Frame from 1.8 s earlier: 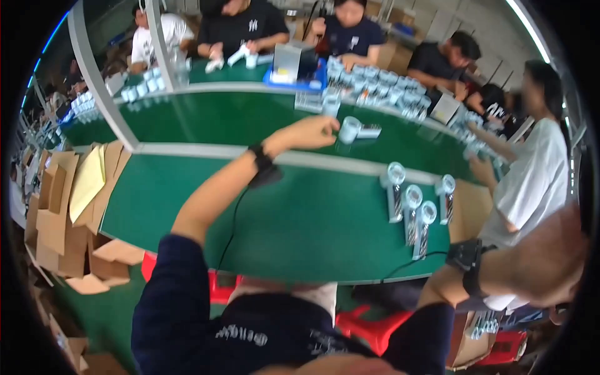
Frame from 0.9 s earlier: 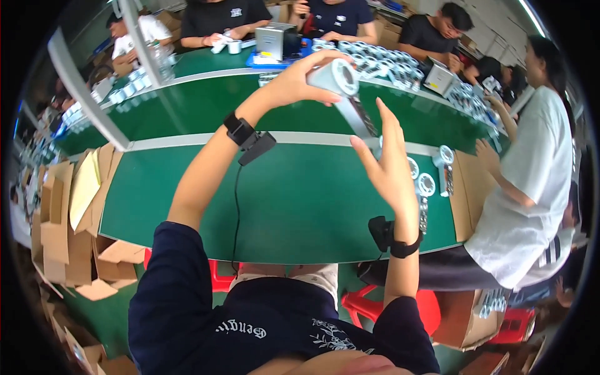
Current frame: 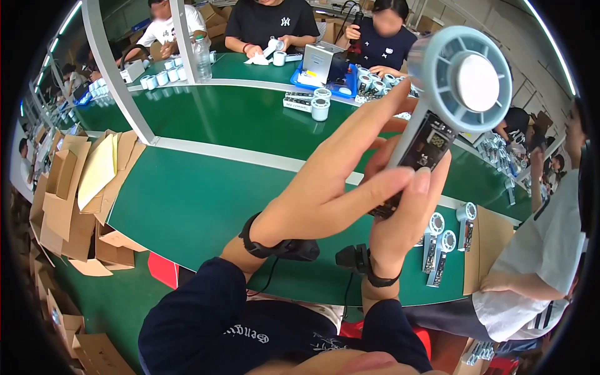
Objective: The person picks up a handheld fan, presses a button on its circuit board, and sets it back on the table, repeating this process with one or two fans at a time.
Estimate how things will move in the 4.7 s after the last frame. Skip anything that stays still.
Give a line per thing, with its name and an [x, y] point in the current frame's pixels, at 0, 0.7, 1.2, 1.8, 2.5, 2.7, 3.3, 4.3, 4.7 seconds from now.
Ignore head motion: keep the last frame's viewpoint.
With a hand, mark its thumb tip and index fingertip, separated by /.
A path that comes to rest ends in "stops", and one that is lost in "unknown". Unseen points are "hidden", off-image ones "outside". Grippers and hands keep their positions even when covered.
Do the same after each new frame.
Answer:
light blue handheld fan with exposed circuit board: [439, 117] [417, 119] [394, 112] [386, 113] [386, 115] [385, 114] [417, 128] [511, 242] [508, 232]
left hand: [409, 183]/[395, 84] [395, 172]/[374, 69] [372, 147]/[358, 57] [360, 139]/[353, 56] [360, 133]/[352, 59] [360, 134]/[353, 58] [358, 122]/[360, 63] [323, 239]/[344, 221] [324, 239]/[345, 221]
right hand: [425, 168]/[413, 124] [419, 163]/[395, 120] [390, 146]/[376, 112] [377, 150]/[365, 114] [374, 149]/[366, 112] [374, 150]/[364, 114] [428, 158]/[391, 124] [512, 263]/[508, 234] [511, 253]/[505, 223]

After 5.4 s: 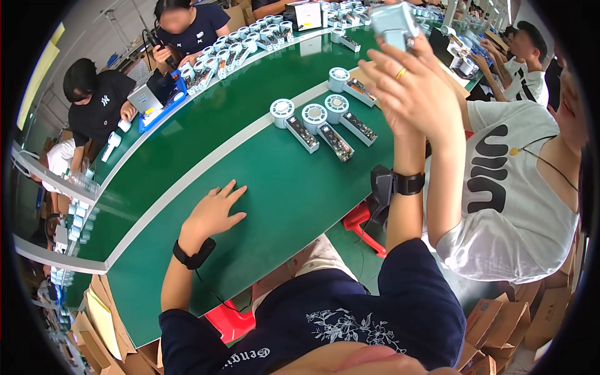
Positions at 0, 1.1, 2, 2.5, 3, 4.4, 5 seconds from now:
light blue handheld fan with exposed circuit board: [344, 39] [344, 39] [311, 44] [138, 151] [159, 175] hidden hidden
right hand: [421, 47]/[381, 43] [370, 20]/[369, 21] [332, 39]/[330, 38] [181, 136]/[177, 119] [174, 252]/[153, 242] [143, 229]/[150, 222] [160, 240]/[177, 237]

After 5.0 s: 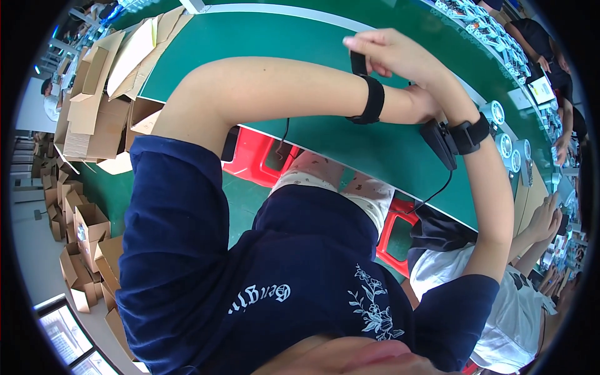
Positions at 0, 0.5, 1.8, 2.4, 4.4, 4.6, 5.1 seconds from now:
light blue handheld fan with exposed circuit board: hidden [424, 103] [413, 67] hidden [391, 5] [363, 12] [376, 21]
left hand: [443, 113]/[439, 107] [430, 90]/[433, 86] [393, 58]/[399, 53] [384, 54]/[389, 64] outside/[403, 15] [360, 9]/[375, 24] [376, 18]/[383, 30]
right hand: [348, 40]/[358, 58] [336, 24]/[340, 39] [349, 80]/[345, 82] [301, 66]/[318, 79] [545, 143]/[546, 150] [545, 172]/[550, 173] [536, 171]/[539, 173]

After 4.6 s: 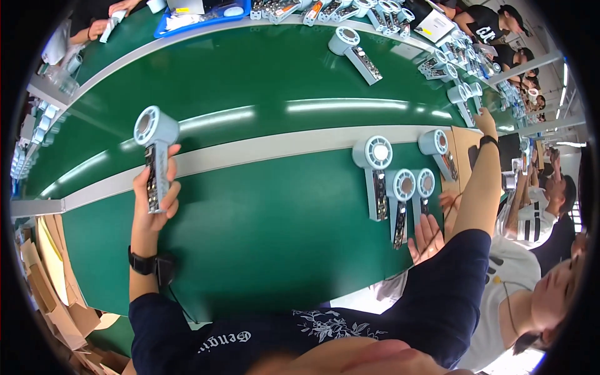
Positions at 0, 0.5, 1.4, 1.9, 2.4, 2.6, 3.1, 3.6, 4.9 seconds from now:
light blue handheld fan with exposed circuit board: [156, 152] [178, 141] [82, 263] [176, 364] [205, 333] [209, 331] [206, 324] [210, 325] [212, 325]
light blue handheld fan with exposed circuit board: [461, 102] [459, 102] outside [246, 322] [258, 313] [263, 310] [259, 300] [262, 305] [264, 302]
left hand: [147, 161]/[178, 146] [168, 154]/[192, 139] [107, 228]/[171, 121] [198, 357]/[203, 294] [222, 332]/[218, 282] [227, 333]/[223, 280] [224, 329]/[221, 276] [228, 330]/[225, 275] [225, 325]/[226, 276]
right hand: [474, 113]/[480, 110] [462, 117]/[467, 115] [405, 20]/[316, 67] [268, 338]/[244, 304] [268, 325]/[250, 303] [270, 321]/[254, 294] [265, 314]/[250, 283] [272, 317]/[254, 290] [270, 315]/[258, 282]

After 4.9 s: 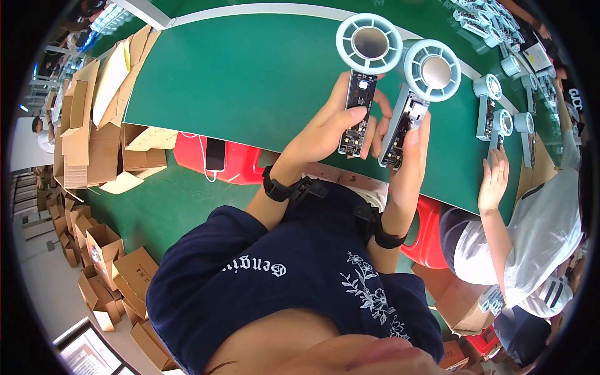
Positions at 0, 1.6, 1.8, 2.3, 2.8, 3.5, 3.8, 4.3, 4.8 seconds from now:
light blue handheld fan with exposed circuit board: [363, 79] [422, 107] [444, 108] [465, 99] [469, 111] stops
light blue handheld fan with exposed circuit board: [418, 97] [451, 124] [469, 129] [526, 145] [523, 153] hidden hidden hidden hidden
light blue handheld fan with exposed circuit board: hidden [495, 38] [495, 38] [495, 38] [495, 38] [444, 4] [437, 1] [433, 7] outside
left hand: [365, 100]/[380, 72] [416, 116]/[425, 115] [437, 115]/[441, 120] [470, 97]/[464, 116] [457, 94]/[435, 93] outside outside outside outside
right hand: [409, 124]/[405, 95] [449, 141]/[441, 127] [468, 145]/[458, 132] [517, 155]/[515, 160] [500, 134]/[499, 134] [437, 7]/[452, 9] [437, 17]/[446, 15] [462, 44]/[450, 26] [440, 15]/[436, 0]

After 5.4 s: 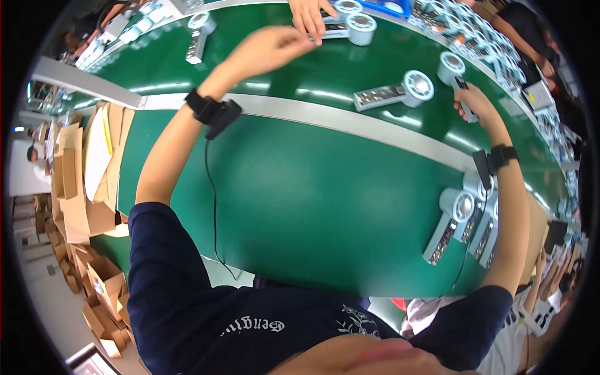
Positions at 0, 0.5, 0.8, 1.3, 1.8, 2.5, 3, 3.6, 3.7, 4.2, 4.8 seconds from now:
light blue handheld fan with exposed circuit board: [399, 92] [379, 76] [321, 202] [332, 243] [336, 227] [332, 235] [331, 240] [326, 233] [326, 233] [332, 238] [326, 249]
light blue handheld fan with exposed circuit board: [457, 82] [463, 107] [421, 150] [411, 170] [382, 180] [382, 186] [384, 187] [377, 187] [377, 187] [384, 188] [378, 194]
left hand: [310, 50]/[302, 41] [373, 98]/[365, 100] [305, 203]/[322, 187] [328, 250]/[339, 218] [333, 238]/[336, 212] [329, 246]/[335, 222] [329, 250]/[333, 222] [327, 246]/[331, 219] [327, 245]/[331, 218] [330, 250]/[334, 222] [330, 252]/[334, 227]
right hand: [453, 95]/[457, 99] [505, 173]/[477, 171] [440, 265]/[414, 259] [395, 274]/[383, 259] [367, 256]/[370, 230] [366, 257]/[366, 231] [368, 259]/[360, 242] [362, 257]/[361, 233] [363, 258]/[360, 234] [369, 258]/[362, 238] [370, 260]/[363, 242]

